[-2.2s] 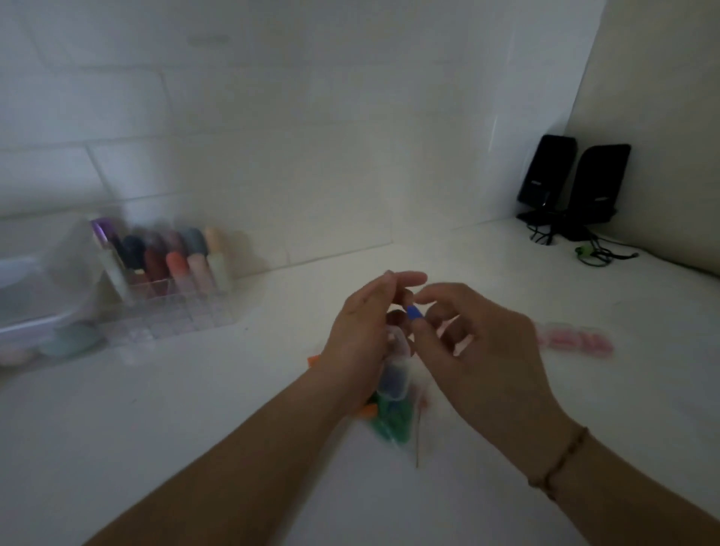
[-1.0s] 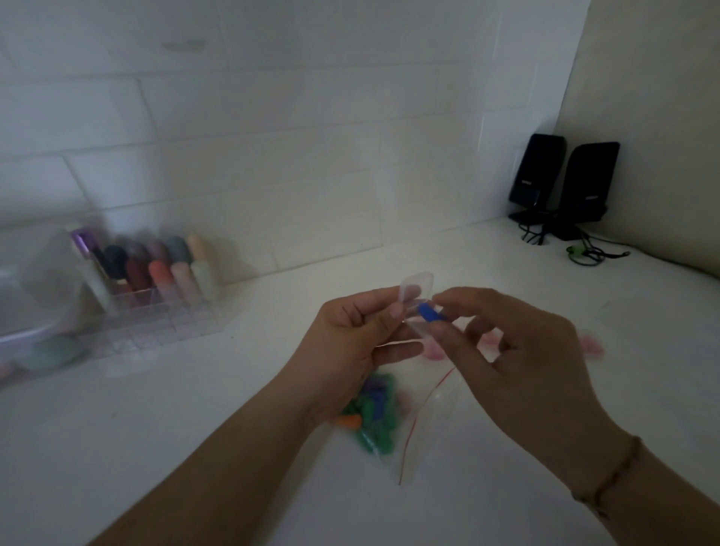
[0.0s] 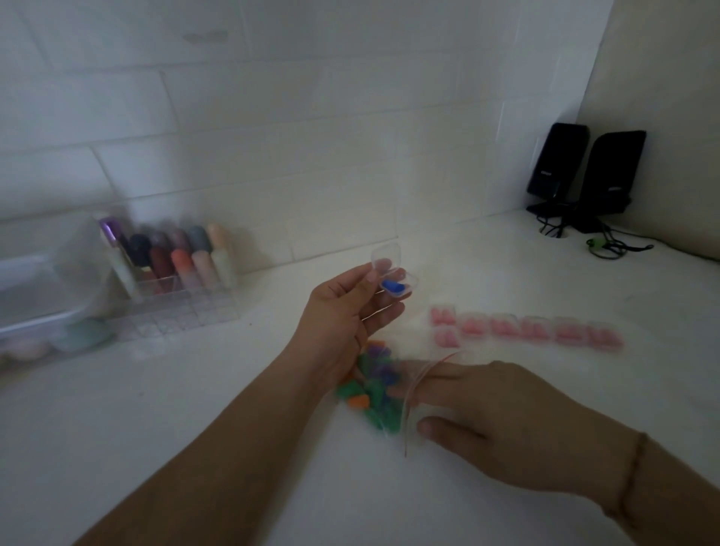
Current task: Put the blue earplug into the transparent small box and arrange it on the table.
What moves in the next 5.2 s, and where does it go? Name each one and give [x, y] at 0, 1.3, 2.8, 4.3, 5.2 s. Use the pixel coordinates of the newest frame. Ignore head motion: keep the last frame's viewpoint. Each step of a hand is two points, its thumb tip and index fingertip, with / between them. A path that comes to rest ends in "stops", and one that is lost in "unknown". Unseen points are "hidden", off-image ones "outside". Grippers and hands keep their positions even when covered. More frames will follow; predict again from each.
small transparent box: [391, 277] [429, 296] [450, 324] [474, 344] [474, 344]
blue earplug: [394, 287] [428, 305] [445, 330] [469, 344] [469, 344]
blue earplug: hidden [446, 287] [452, 322] [479, 344] [479, 344]
left hand: [372, 274]/[392, 265] [411, 289]/[428, 269] [438, 332]/[446, 290] [512, 325]/[503, 318] [651, 312]/[645, 295]
right hand: [418, 420]/[375, 379] [483, 319]/[449, 291] [459, 330]/[459, 295] [583, 292]/[592, 283] outside

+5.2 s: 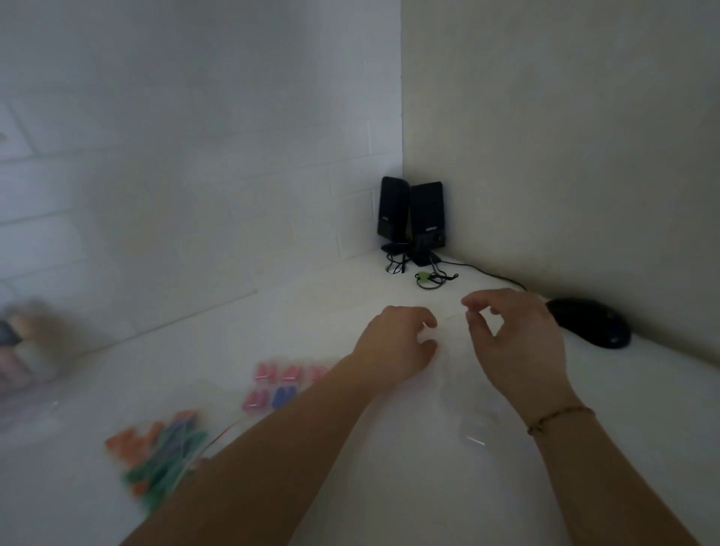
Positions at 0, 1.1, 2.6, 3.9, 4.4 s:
small transparent box: hidden [195, 346] [185, 365] [174, 345] [173, 344]
left hand: [433, 338]/[434, 323] [188, 340]/[216, 329] [179, 368]/[195, 352] [165, 322]/[195, 335] [163, 320]/[195, 331]
right hand: [471, 314]/[464, 301] [183, 362]/[192, 335] [190, 363]/[202, 356] [202, 463]/[184, 454] [185, 479]/[177, 452]

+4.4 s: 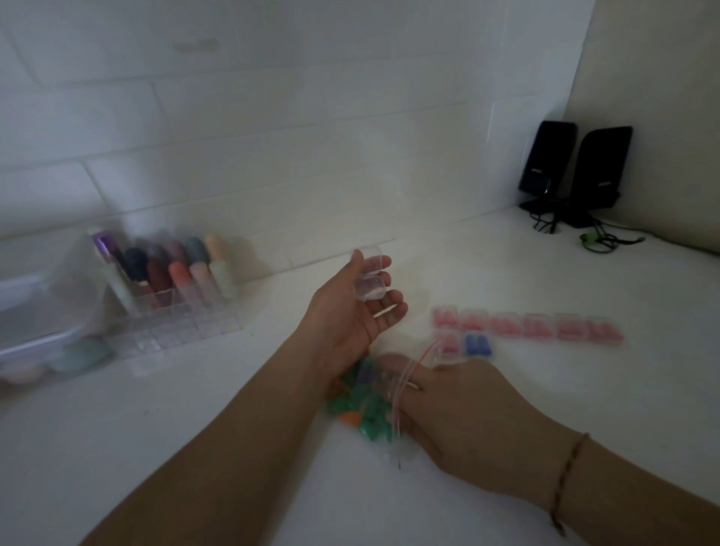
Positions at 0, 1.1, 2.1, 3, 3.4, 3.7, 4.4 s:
small transparent box: [370, 277] [426, 291] [347, 264] [355, 274] [351, 273] [380, 270] [443, 309]
purple earplug: hidden [443, 292] [344, 277] [353, 286] [348, 284] [373, 282] [435, 320]
purple earplug: hidden hidden hidden hidden [383, 369] [472, 326] [450, 317]
left hand: [362, 251]/[392, 266] [424, 265]/[449, 270] [330, 244]/[360, 244] [339, 253]/[370, 255] [335, 252]/[367, 254] [369, 243]/[405, 249] [424, 276]/[472, 285]
right hand: [404, 411]/[380, 383] [435, 307]/[442, 265] [412, 429]/[388, 398] [368, 399]/[355, 372] [393, 413]/[379, 383] [456, 341]/[471, 334] [460, 328]/[442, 318]

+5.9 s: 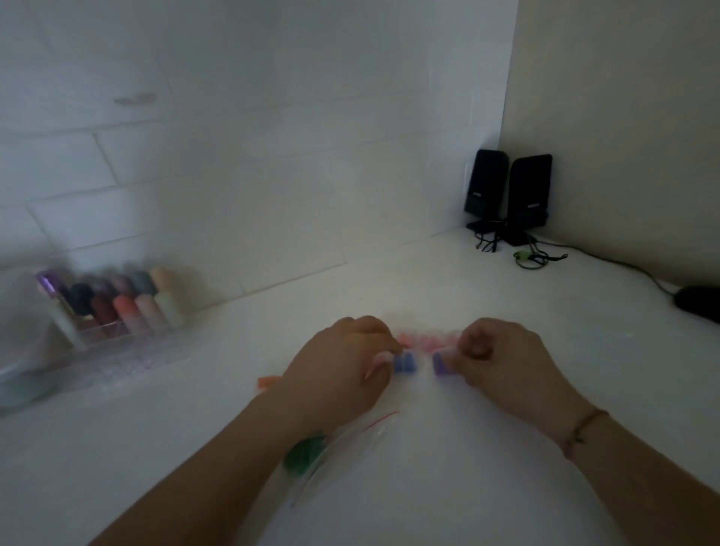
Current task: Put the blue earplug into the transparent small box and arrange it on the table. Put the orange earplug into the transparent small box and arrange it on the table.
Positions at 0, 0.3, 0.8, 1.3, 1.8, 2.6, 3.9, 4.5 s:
small transparent box: hidden hidden hidden [588, 284] [481, 305] [433, 334] [280, 346] [260, 316]
left hand: [388, 355]/[404, 353] [406, 348]/[412, 345] [556, 305]/[575, 279] [592, 281]/[586, 274] [476, 295]/[503, 302] [433, 346]/[456, 300] [307, 367]/[288, 358] [277, 334]/[271, 313]
right hand: [441, 356]/[463, 354] [434, 346]/[454, 358] [646, 301]/[634, 285] [612, 283]/[600, 266] [504, 293]/[500, 304] [451, 326]/[446, 336] [354, 433]/[345, 430] [381, 444]/[353, 452]

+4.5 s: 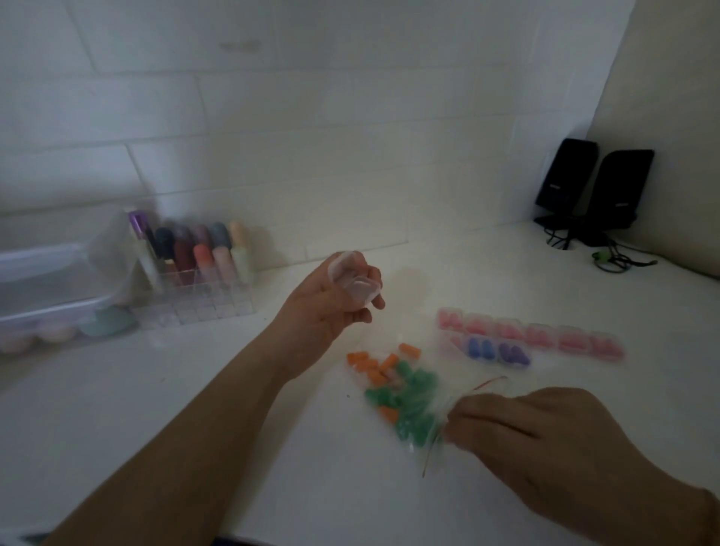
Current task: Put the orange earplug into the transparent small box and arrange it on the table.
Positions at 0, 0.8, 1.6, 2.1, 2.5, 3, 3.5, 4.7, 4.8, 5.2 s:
small transparent box: [354, 280] [393, 318] [374, 305] [375, 307] [373, 306] [412, 329] [413, 332] [418, 340] [418, 341] [420, 354]
pale orange earplug: [444, 432] [390, 334] [373, 319] [374, 320] [372, 321] [408, 341] [409, 344] [411, 354] stops
pale orange earplug: hidden hidden hidden hidden [423, 391] [465, 318] [482, 313] [427, 345] [428, 348] [424, 353]
left hand: [369, 301]/[366, 279] [393, 358]/[409, 316] [375, 347]/[386, 298] [371, 347]/[386, 299] [372, 347]/[382, 305] [413, 364]/[421, 323] [420, 367]/[431, 321] [418, 380]/[435, 337] [419, 378]/[435, 337] [422, 390]/[445, 300]
right hand: [477, 426]/[449, 429] [389, 341]/[394, 340] [436, 451]/[396, 361] [400, 410]/[382, 386] [420, 395]/[427, 392] [474, 326]/[454, 314] [487, 302]/[462, 303] [420, 355]/[428, 345] [418, 365]/[428, 348] [432, 359]/[422, 332]

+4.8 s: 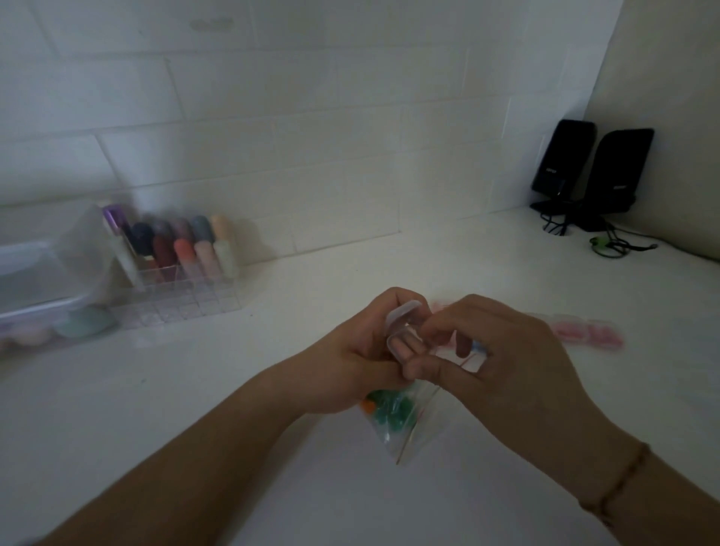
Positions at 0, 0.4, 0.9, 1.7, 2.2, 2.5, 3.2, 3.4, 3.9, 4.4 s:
small transparent box: [406, 334] [407, 348] [413, 317] [569, 354] [567, 354] [566, 355] [564, 355] hidden hidden hidden
small transparent box: hidden hidden hidden hidden hidden hidden [666, 313] [614, 321] [499, 298] [513, 307]
pale orange earplug: [402, 349] [401, 352] [407, 322] [557, 354] hidden hidden hidden hidden hidden hidden
pale orange earplug: [415, 342] [412, 347] [417, 317] [566, 354] hidden hidden hidden hidden hidden hidden
left hand: [409, 373]/[424, 330] [411, 386]/[435, 290] [413, 328]/[423, 297] [528, 366]/[531, 341] [628, 327]/[629, 302] [674, 322]/[684, 298] [659, 324]/[667, 295] [615, 332]/[605, 294] [496, 293]/[500, 282] [510, 288]/[528, 297]
right hand: [405, 361]/[416, 342] [421, 354]/[410, 325] [428, 335]/[419, 308] [567, 343]/[589, 350] outside outside [692, 314]/[688, 293] [633, 342]/[620, 311] [516, 315]/[510, 285] [542, 317]/[538, 294]

